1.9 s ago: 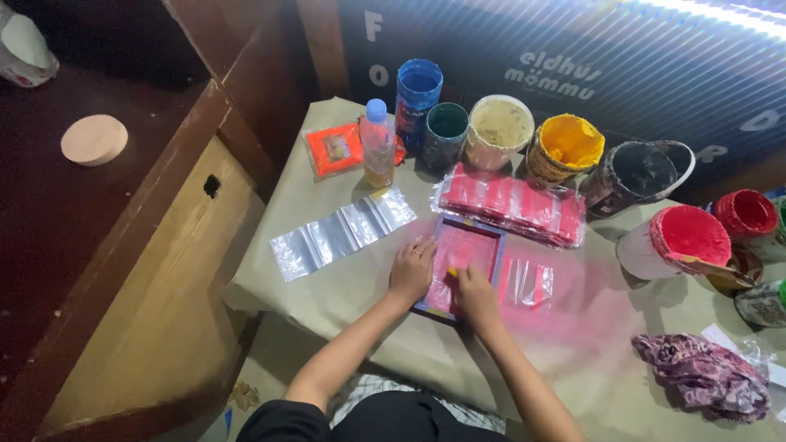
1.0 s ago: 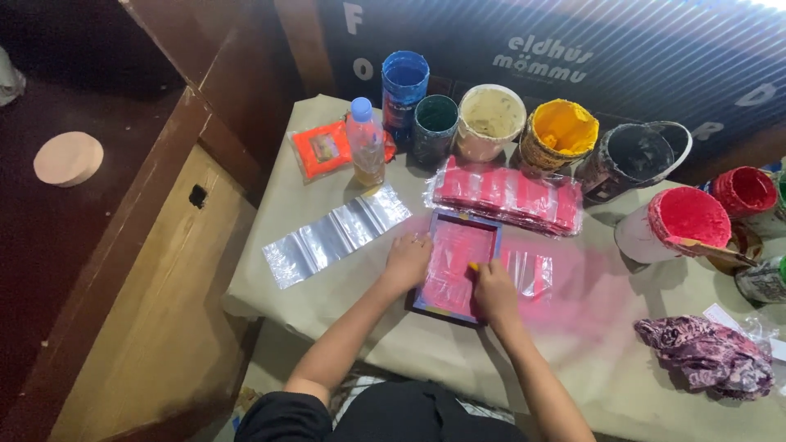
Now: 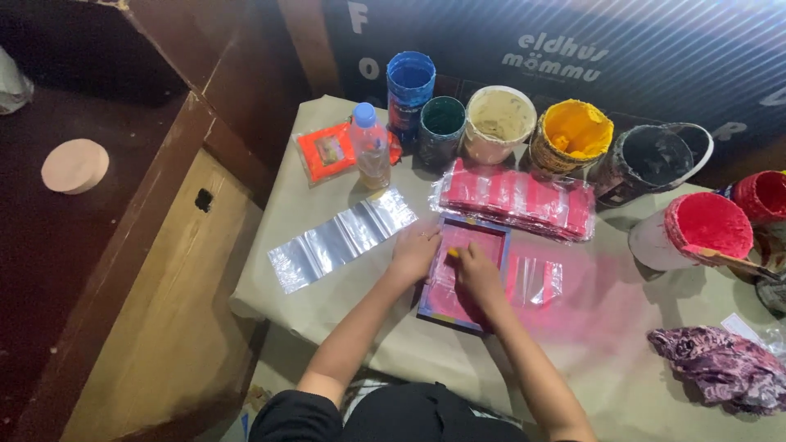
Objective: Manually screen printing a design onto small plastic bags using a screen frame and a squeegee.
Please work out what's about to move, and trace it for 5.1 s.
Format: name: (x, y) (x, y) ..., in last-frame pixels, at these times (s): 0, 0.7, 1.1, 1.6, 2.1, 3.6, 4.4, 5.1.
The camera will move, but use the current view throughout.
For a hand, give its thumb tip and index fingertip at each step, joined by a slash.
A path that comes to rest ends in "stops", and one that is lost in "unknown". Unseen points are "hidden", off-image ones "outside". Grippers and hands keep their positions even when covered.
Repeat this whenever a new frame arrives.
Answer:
small yellow squeegee: (453, 254) (466, 263) (484, 252) (474, 295) (468, 246) (456, 256) (454, 270) (445, 265)
left hand: (435, 247)/(444, 237) (434, 248)/(445, 237) (434, 250)/(445, 238) (435, 253)/(447, 238) (438, 252)/(444, 240) (423, 283)/(440, 236) stops
right hand: (454, 263)/(453, 256) (470, 275)/(464, 262) (490, 260)/(485, 253) (481, 301)/(474, 292) (468, 253)/(466, 247) (455, 263)/(457, 255) (460, 281)/(454, 268) (448, 271)/(445, 267)

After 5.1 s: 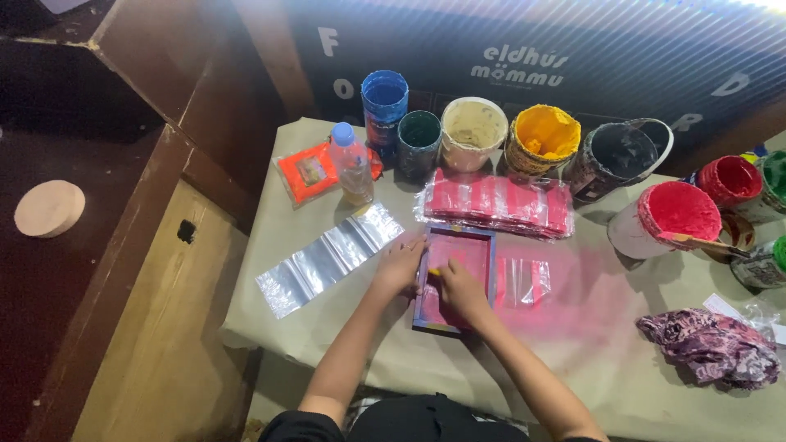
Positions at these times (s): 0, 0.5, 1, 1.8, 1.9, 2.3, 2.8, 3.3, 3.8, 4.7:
small yellow squeegee: (435, 274) (468, 241) (460, 288) (461, 283) (460, 289) (446, 238) (464, 282) (455, 271) (466, 251) (468, 241)
left hand: (416, 294)/(425, 245) (418, 294)/(427, 246) (420, 290)/(427, 251) (424, 262)/(427, 256) (423, 262)/(428, 255) (419, 275)/(424, 257) (418, 291)/(424, 256) stops
right hand: (439, 279)/(436, 275) (468, 244)/(470, 240) (464, 296)/(459, 288) (464, 287)/(459, 282) (464, 293)/(460, 288) (447, 241)/(448, 238) (468, 291)/(464, 283) (458, 280)/(454, 272) (465, 252)/(467, 250) (473, 244)/(470, 239)

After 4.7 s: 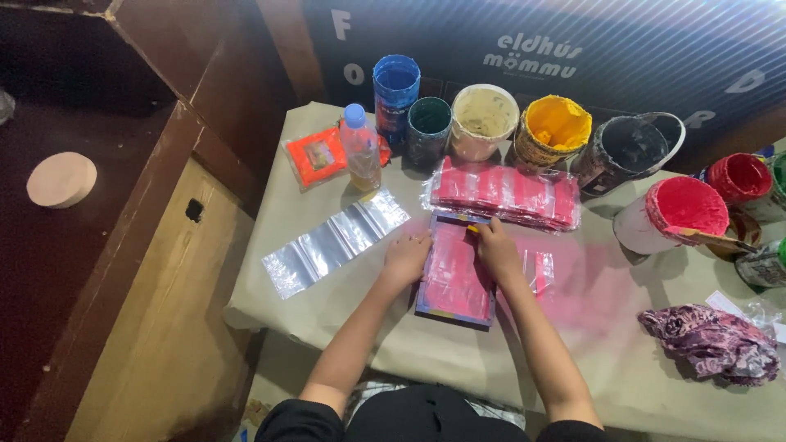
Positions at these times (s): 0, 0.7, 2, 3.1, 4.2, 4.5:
small yellow squeegee: (473, 231) (474, 244) (444, 297) (435, 279) (471, 257) (455, 266)
right hand: (478, 234)/(475, 229) (480, 249)/(476, 243) (441, 304)/(446, 300) (438, 288)/(434, 276) (473, 264)/(472, 257) (458, 271)/(453, 265)

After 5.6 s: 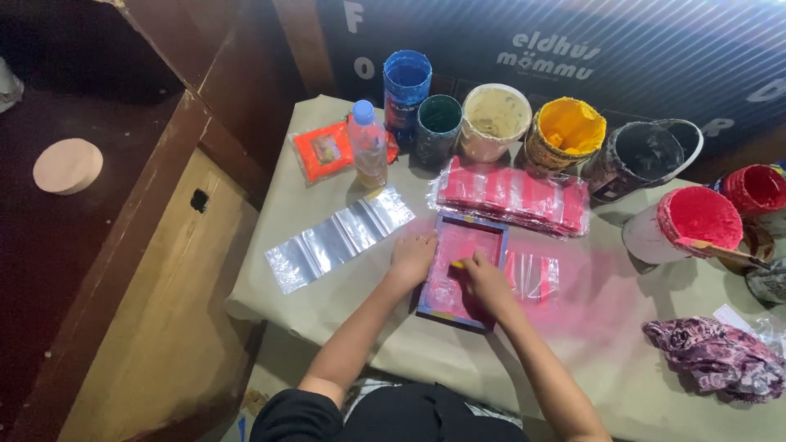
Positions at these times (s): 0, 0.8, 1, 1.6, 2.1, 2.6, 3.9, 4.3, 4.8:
small yellow squeegee: (457, 266) (470, 251) (467, 277) (462, 266) (469, 232) (471, 268) (452, 264) (470, 265) (470, 288)
left hand: (430, 260)/(434, 247) (430, 284)/(437, 244) (436, 275)/(435, 245) (437, 249)/(435, 246) stops
right hand: (460, 277)/(456, 265) (471, 257)/(470, 251) (474, 286)/(466, 272) (460, 275)/(460, 267) (469, 236)/(468, 233) (477, 282)/(472, 268) (453, 273)/(450, 262) (476, 273)/(473, 264) (478, 295)/(474, 284)

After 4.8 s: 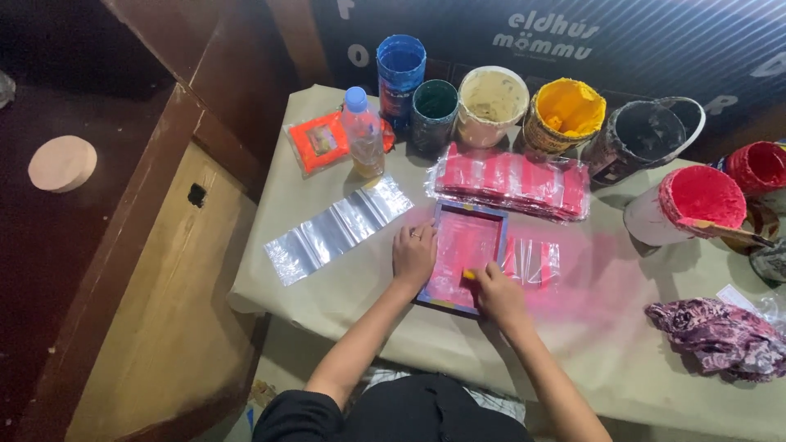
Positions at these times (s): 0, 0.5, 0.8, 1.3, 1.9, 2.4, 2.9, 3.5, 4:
small yellow squeegee: (469, 276) (471, 228) (460, 263) (469, 227) (455, 262) (464, 257) (470, 223) (470, 234) (452, 269)
left hand: (436, 237)/(434, 234) (437, 237)/(433, 234) (438, 237)/(434, 234) (437, 238)/(435, 234) (437, 237)/(435, 234) (438, 237)/(435, 234) (436, 238)/(433, 235) (431, 254)/(438, 237) (427, 255)/(437, 236)
right hand: (478, 283)/(473, 273) (472, 230)/(474, 227) (465, 271)/(460, 261) (468, 229)/(473, 229) (459, 271)/(456, 261) (471, 266)/(463, 254) (471, 225)/(472, 221) (474, 241)/(471, 234) (461, 279)/(454, 264)

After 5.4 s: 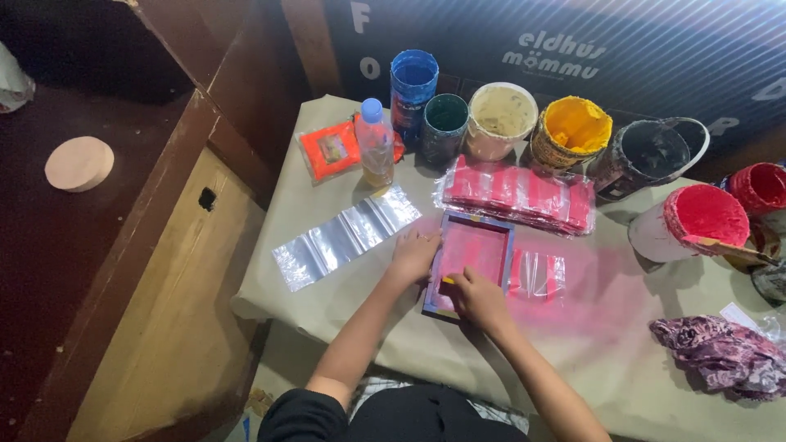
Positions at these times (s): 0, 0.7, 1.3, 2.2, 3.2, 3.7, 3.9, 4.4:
small yellow squeegee: (448, 282) (463, 278) (479, 259) (487, 234) (478, 222) stops
left hand: (428, 279)/(439, 242) (428, 279)/(440, 239) (429, 280)/(441, 242) (428, 279)/(440, 242) (445, 266)/(439, 241) stops
right hand: (454, 290)/(450, 278) (470, 289)/(463, 274) (486, 266)/(480, 259) (486, 243)/(489, 231) (572, 270)/(577, 265) (555, 264)/(561, 262) (563, 265)/(569, 265) (568, 267)/(571, 265)

